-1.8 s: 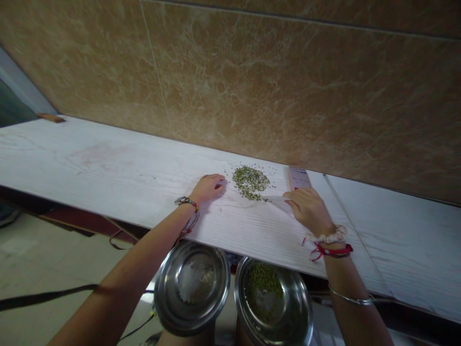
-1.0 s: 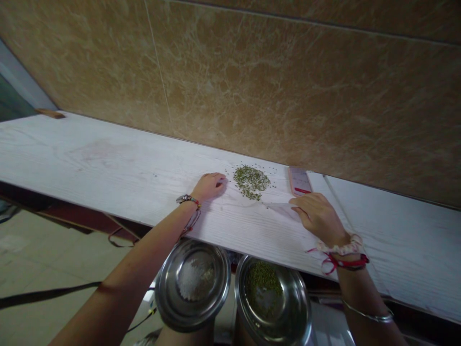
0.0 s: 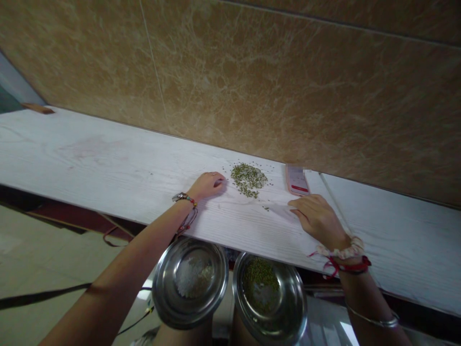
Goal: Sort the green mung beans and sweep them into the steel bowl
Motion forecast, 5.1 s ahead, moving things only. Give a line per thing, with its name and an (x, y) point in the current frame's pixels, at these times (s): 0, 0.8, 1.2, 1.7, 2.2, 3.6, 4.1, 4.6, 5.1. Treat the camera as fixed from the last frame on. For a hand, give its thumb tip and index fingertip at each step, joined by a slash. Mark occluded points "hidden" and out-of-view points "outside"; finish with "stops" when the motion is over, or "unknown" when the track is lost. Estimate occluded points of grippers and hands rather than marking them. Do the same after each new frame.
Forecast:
translucent plastic scraper: (282, 210) (285, 216) (287, 216) (286, 214) (283, 207) (278, 213) (276, 217) (279, 225) (279, 227)
small bunch of green mung beans: (267, 209) (267, 209) (267, 209) (267, 209) (267, 209) (267, 209) (268, 220) (272, 227) hidden
left hand: (220, 185)/(224, 182) (220, 184)/(224, 184) (220, 185)/(224, 184) (220, 185)/(224, 183) (219, 185)/(223, 183) (219, 184)/(223, 183) (219, 185)/(223, 183) (222, 187)/(225, 187) (225, 205)/(230, 196)
right hand: (292, 208)/(286, 209) (297, 214)/(289, 214) (298, 213)/(291, 214) (297, 212)/(292, 213) (295, 208)/(289, 209) (292, 214)/(284, 213) (287, 216)/(280, 215) (294, 219)/(286, 222) (293, 227)/(284, 227)

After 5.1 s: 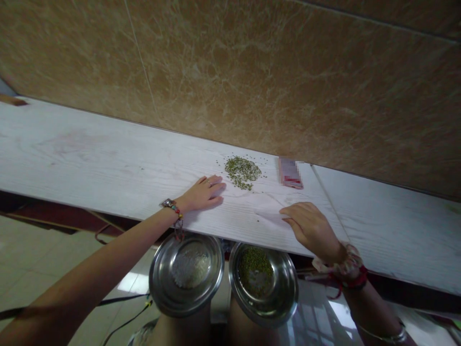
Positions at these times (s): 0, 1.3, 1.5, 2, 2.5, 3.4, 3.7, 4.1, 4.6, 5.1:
translucent plastic scraper: (272, 216) (266, 218) (270, 228) (275, 247) (279, 192) (278, 196) (278, 203) (275, 213) (272, 230) (282, 214)
right hand: (284, 215)/(277, 216) (279, 212)/(273, 214) (285, 226)/(277, 229) (292, 251)/(286, 258) (288, 191)/(283, 191) (289, 194)/(283, 194) (288, 201)/(282, 202) (286, 214)/(280, 214) (287, 232)/(281, 233) (294, 215)/(288, 214)

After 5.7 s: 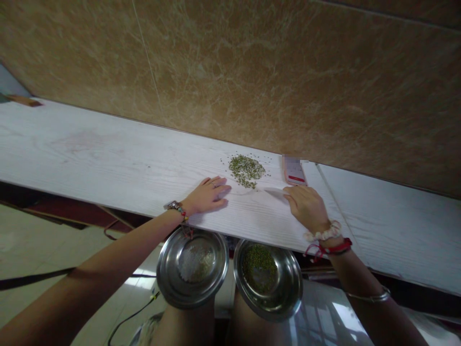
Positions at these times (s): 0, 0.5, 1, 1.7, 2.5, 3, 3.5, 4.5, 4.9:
translucent plastic scraper: (277, 193) (271, 196) (268, 194) (267, 199) (281, 218) (277, 244) (281, 184) (270, 189) (269, 192)
right hand: (285, 193)/(281, 194) (279, 196)/(275, 197) (277, 194)/(273, 195) (278, 199)/(272, 199) (296, 220)/(288, 221) (294, 249)/(287, 253) (288, 184)/(284, 183) (278, 188)/(273, 188) (279, 190)/(273, 191)

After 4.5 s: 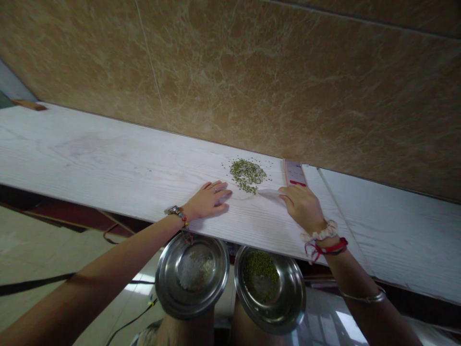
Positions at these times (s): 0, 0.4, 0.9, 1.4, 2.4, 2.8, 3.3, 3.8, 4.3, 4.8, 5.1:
translucent plastic scraper: (271, 194) (270, 197) (270, 198) (269, 196) (272, 197) (273, 200) (269, 195) (268, 198) (267, 199) (272, 201) (271, 207)
right hand: (280, 193)/(275, 193) (280, 196)/(275, 196) (281, 198)/(275, 198) (279, 195)/(274, 195) (281, 195)/(276, 194) (283, 199)/(278, 199) (278, 195)/(274, 195) (279, 197)/(274, 198) (276, 198)/(270, 198) (284, 200)/(278, 200) (280, 209)/(274, 208)

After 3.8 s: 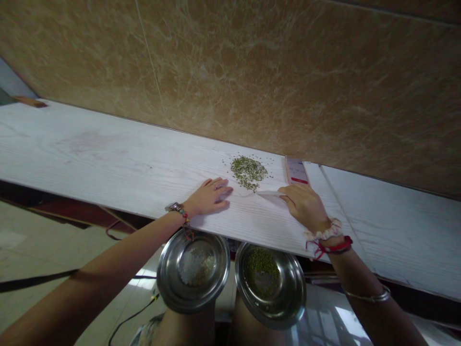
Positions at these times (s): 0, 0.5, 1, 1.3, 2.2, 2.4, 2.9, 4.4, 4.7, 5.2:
translucent plastic scraper: (270, 195) (269, 196) (274, 198) (273, 204) (269, 203) (260, 206) (273, 207) (227, 194) (227, 181) (205, 213)
left hand: (227, 203)/(231, 191) (228, 203)/(232, 191) (227, 203)/(231, 191) (227, 203)/(231, 192) (224, 201)/(228, 192) (206, 191)/(210, 182) (178, 187)/(182, 177) stops
right hand: (281, 194)/(276, 195) (278, 195)/(272, 195) (286, 197)/(280, 197) (282, 206)/(276, 205) (280, 206)/(276, 211) (267, 208)/(265, 214) (283, 205)/(282, 210) (225, 196)/(226, 205) (225, 186)/(225, 196) (211, 214)/(210, 219)

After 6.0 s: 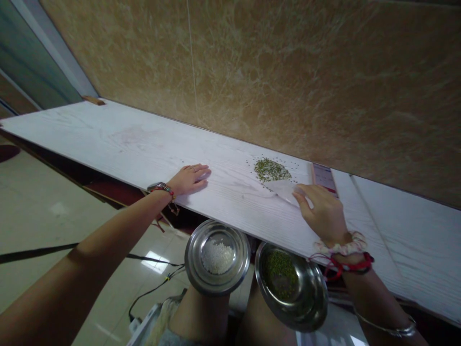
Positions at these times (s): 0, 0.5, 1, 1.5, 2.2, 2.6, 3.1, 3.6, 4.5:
translucent plastic scraper: (282, 188) (300, 185) (292, 184) (295, 179) (289, 196) (302, 195) (300, 204) (302, 197) (310, 214)
left hand: (205, 181)/(209, 173) (225, 173)/(225, 168) (231, 174)/(232, 168) (231, 171)/(234, 164) (231, 171)/(233, 165) (231, 171)/(233, 164) (231, 171)/(233, 165) (234, 178)/(239, 173) (240, 185)/(241, 174)
right hand: (296, 192)/(290, 191) (311, 187)/(304, 184) (303, 191)/(295, 191) (306, 184)/(298, 181) (303, 203)/(293, 201) (320, 203)/(308, 198) (316, 211)/(305, 207) (316, 203)/(305, 201) (331, 221)/(316, 216)

